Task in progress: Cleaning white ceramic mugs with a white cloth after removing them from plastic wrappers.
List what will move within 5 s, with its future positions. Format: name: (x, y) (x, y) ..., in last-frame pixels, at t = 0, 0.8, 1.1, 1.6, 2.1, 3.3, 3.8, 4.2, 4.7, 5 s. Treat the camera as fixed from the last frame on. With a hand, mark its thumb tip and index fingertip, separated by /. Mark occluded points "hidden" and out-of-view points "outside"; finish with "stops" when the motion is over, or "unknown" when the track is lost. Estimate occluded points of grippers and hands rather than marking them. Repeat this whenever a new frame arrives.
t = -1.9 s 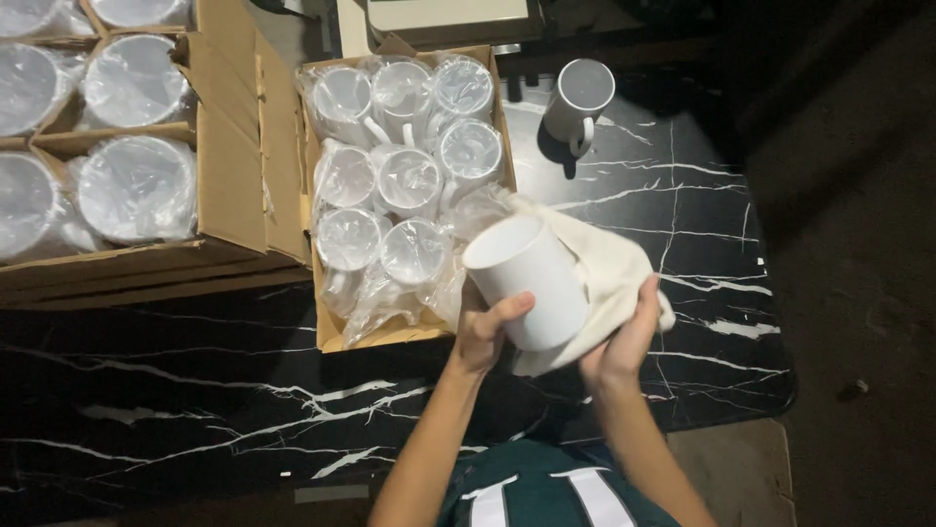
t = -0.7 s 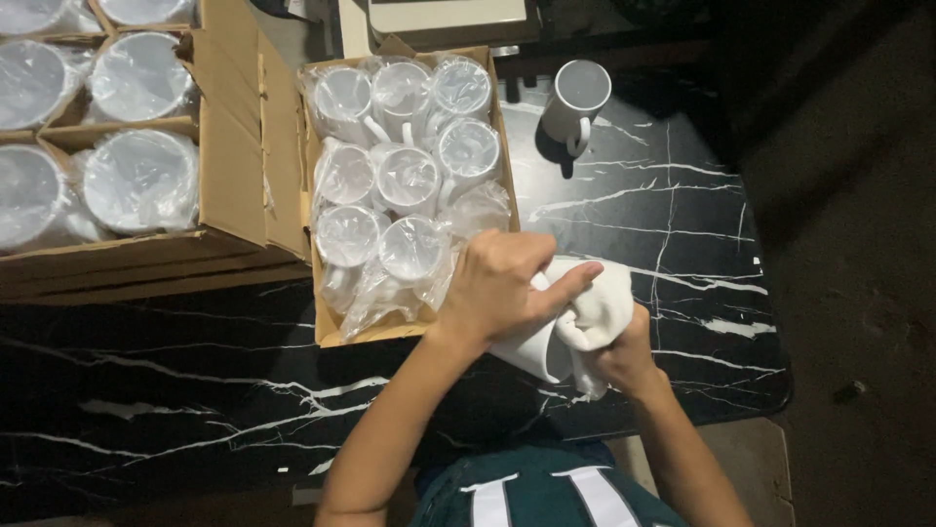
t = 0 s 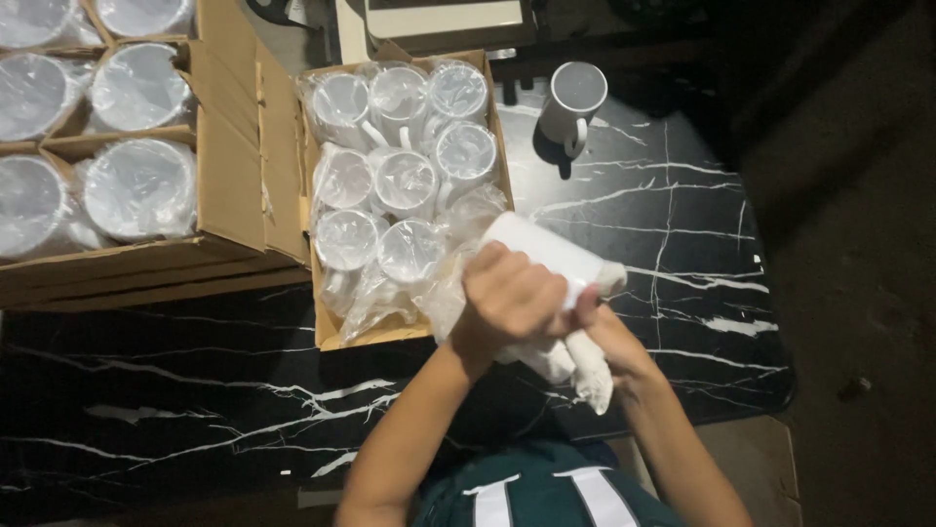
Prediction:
white ceramic mug: (548, 263) (650, 185) (657, 151) (645, 106) (626, 98) (610, 106) stops
white cloth: (581, 359) (718, 226) (717, 175) (713, 96) (690, 76) (684, 144) (716, 152) (754, 138) (521, 307) (510, 260)
left hand: (579, 280)/(540, 303) (635, 218)/(637, 239) (650, 191)/(646, 204) (657, 145)/(653, 154) (639, 133)/(636, 142) (638, 248)/(615, 225) (540, 340)/(531, 325) (546, 365)/(546, 352) (460, 337)/(421, 293) (471, 359)/(471, 311)
right hand: (573, 287)/(548, 298) (682, 226)/(666, 227) (687, 181)/(670, 187) (679, 117)/(690, 107) (654, 106)/(662, 97) (690, 157)/(708, 147) (740, 150)/(770, 141) (759, 158)/(756, 139) (547, 350)/(541, 319) (513, 340)/(509, 231)

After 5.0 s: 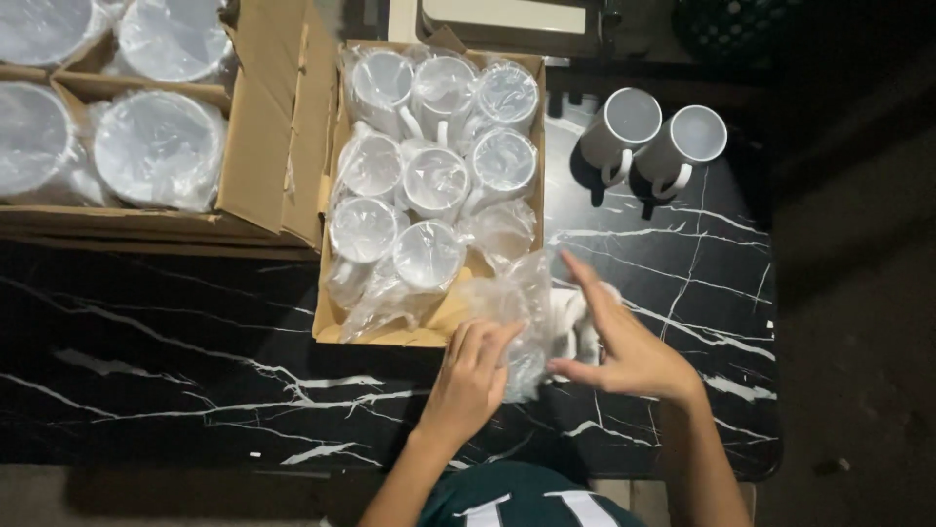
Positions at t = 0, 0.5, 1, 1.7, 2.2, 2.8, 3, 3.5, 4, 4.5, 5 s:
white ceramic mug: (427, 259) (427, 259) (427, 259) (427, 259) (427, 259) (427, 259) (427, 259) (427, 259) (427, 259) (446, 272) (430, 292)
clear plastic wrapper: (509, 319) (514, 281) (508, 331) (504, 310) (516, 292) (516, 266) (504, 270) (522, 292) stops
clear plastic wrapper: (500, 231) (500, 231) (501, 236) (513, 303) hidden hidden hidden hidden hidden hidden hidden
clear plastic wrapper: (405, 287) (405, 287) (405, 287) (405, 287) (405, 287) (405, 287) (405, 287) (405, 287) (419, 278) (434, 281) (412, 295)
left hand: (503, 369)/(516, 323) (478, 343)/(439, 294) (468, 332)/(451, 324) (473, 301)/(470, 285) (492, 301)/(502, 284) (490, 298)/(497, 268) (435, 301)/(449, 275) (408, 321)/(396, 300) (420, 296)/(399, 284) (425, 297)/(414, 283) (392, 339)/(342, 320)
right hand: (552, 360)/(572, 250) (534, 345)/(511, 322) (525, 234)/(517, 209) (535, 330)/(526, 319) (533, 314)/(524, 281) (514, 296)/(513, 269) (510, 299)/(505, 270) (539, 274)/(558, 259) (520, 278)/(527, 269) (542, 266)/(545, 259) (608, 276)/(627, 255)

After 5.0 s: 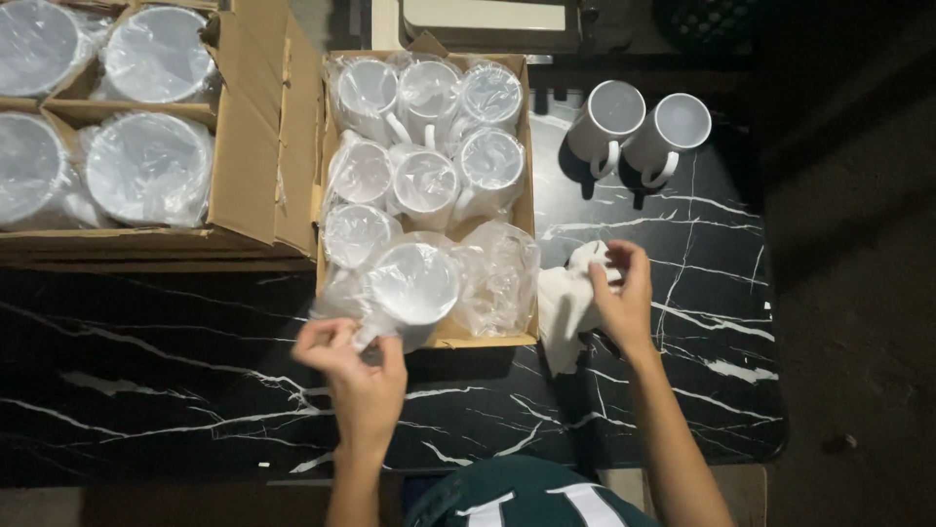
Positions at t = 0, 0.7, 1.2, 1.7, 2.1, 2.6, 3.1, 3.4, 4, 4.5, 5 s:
white ceramic mug: (411, 288) (401, 286) (412, 267) (401, 262) (411, 253) (375, 265) (416, 267) (441, 268) (468, 271) (556, 277) (646, 324)
white cloth: (570, 305) (570, 305) (570, 305) (570, 305) (570, 305) (570, 305) (570, 305) (570, 305) (573, 299) (609, 355) (700, 361)
clear plastic wrapper: (494, 278) (494, 278) (494, 278) hidden hidden hidden hidden (491, 225) (509, 248) stops
clear plastic wrapper: (395, 293) (534, 222) (479, 327) (475, 294) (475, 279) (476, 260) (482, 250) (490, 243) (514, 263) stops
left hand: (378, 338)/(327, 322) (354, 342)/(298, 318) (419, 324)/(425, 315) (437, 313)/(424, 299) (449, 305)/(427, 289) (418, 312)/(393, 311) (450, 313)/(427, 311) (470, 315)/(447, 313) (442, 309)/(427, 322) (529, 318)/(522, 331) (642, 365)/(629, 369)
right hand: (592, 264)/(610, 242) (606, 197)/(619, 175) (514, 297)/(497, 287) (510, 290)/(495, 236) (494, 367)/(481, 251) (499, 262)/(490, 251) (483, 279)/(489, 224) (492, 265)/(490, 237) (556, 322)/(600, 273) (602, 399)/(632, 264) (681, 375)/(629, 260)

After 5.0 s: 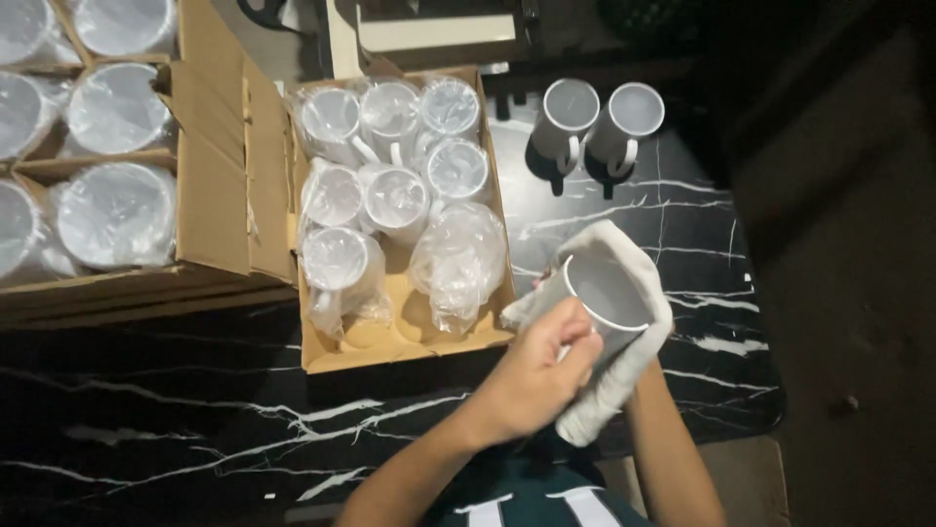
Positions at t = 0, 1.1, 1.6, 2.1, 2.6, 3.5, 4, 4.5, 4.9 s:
white ceramic mug: (597, 300) (573, 335) (612, 350) (600, 330) (611, 243) (569, 254) (532, 245) (554, 263) (587, 312)
white cloth: (622, 322) (638, 318) (674, 375) (580, 410) (643, 291) (609, 305) (645, 331) (630, 277) (668, 303)
left hand: (601, 341)/(589, 346) (576, 318)/(551, 342) (656, 394)/(607, 388) (613, 361)/(580, 355) (573, 247)/(551, 222) (562, 242)/(565, 220) (510, 231)/(525, 221) (520, 258)/(565, 243) (499, 244)/(578, 243)
right hand: (631, 344)/(580, 243) (665, 337)/(724, 299) (602, 451)/(591, 433) (601, 411)/(590, 395) (572, 290)/(577, 277) (526, 312)/(534, 274) (653, 344)/(637, 319) (603, 326)/(622, 255) (625, 325)/(652, 272)

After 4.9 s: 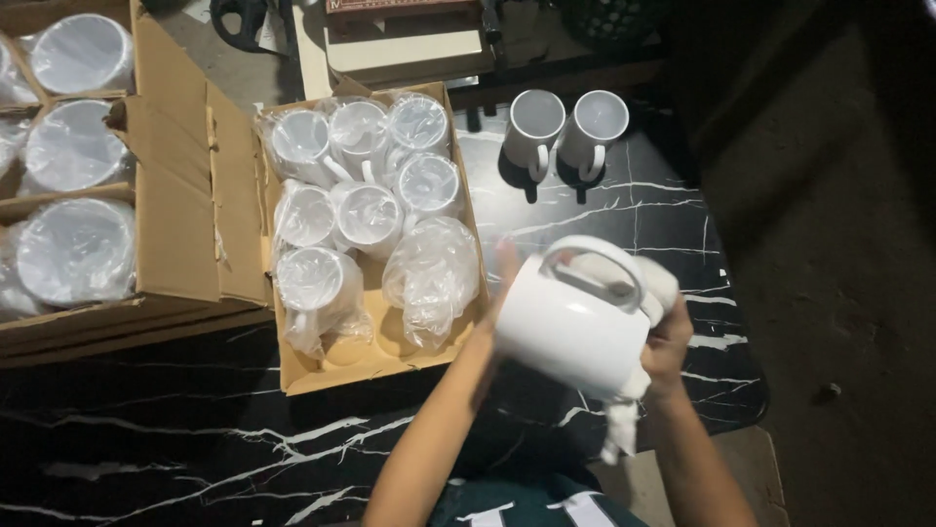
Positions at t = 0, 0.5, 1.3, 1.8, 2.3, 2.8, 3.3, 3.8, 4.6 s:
white ceramic mug: (572, 322) (585, 305) (565, 339) (590, 303) (573, 261) (606, 267) (653, 276) (669, 183) (634, 145)
white cloth: (641, 315) (641, 317) (605, 335) (621, 309) (616, 301) (623, 330) (679, 341) (683, 229) (660, 205)
left hand: (482, 259)/(560, 253) (490, 258)/(521, 261) (564, 292)/(556, 233) (629, 333)/(582, 314) (622, 298)/(587, 284) (616, 334)/(606, 331) (651, 355)/(636, 342) (682, 248)/(672, 239) (644, 182)/(630, 205)
right hand: (609, 334)/(632, 279) (610, 314)/(617, 259) (595, 330)/(584, 301) (602, 292)/(598, 273) (616, 300)/(602, 292) (616, 309)/(598, 311) (676, 312)/(662, 309) (717, 227)/(700, 249) (672, 172)/(681, 155)

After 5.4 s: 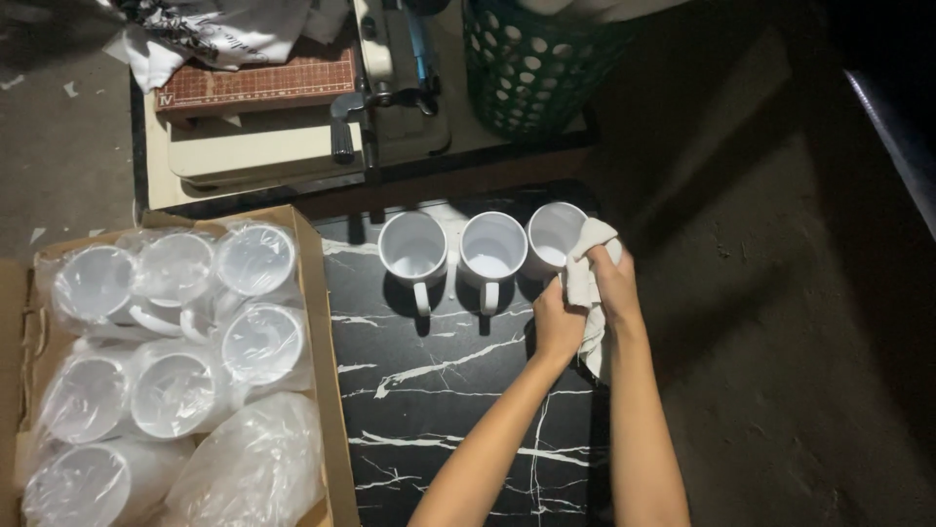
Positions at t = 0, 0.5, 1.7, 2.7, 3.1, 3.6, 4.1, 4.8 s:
white ceramic mug: (491, 253) (503, 253) (459, 246) (493, 226) stops
white ceramic mug: (414, 253) (424, 254) (389, 262) (425, 240) stops
white ceramic mug: (556, 240) (565, 248) (565, 248) (588, 220) (576, 212) (564, 216) (556, 217) (556, 217)
white cloth: (589, 281) (509, 361) (477, 341) (568, 305) (562, 299) (563, 305) (615, 377) outside
left hand: (584, 285)/(578, 280) (426, 301)/(415, 298) (401, 296)/(416, 305) (510, 412)/(483, 396) (515, 414)/(493, 398) (514, 416)/(493, 398) (285, 466)/(264, 461) (178, 503)/(136, 486)
right hand: (590, 248)/(583, 240) (520, 324)/(514, 297) (476, 294)/(485, 273) (591, 257)/(589, 259) (580, 252)/(576, 257) (574, 257)/(569, 263) (619, 314)/(616, 313) outside

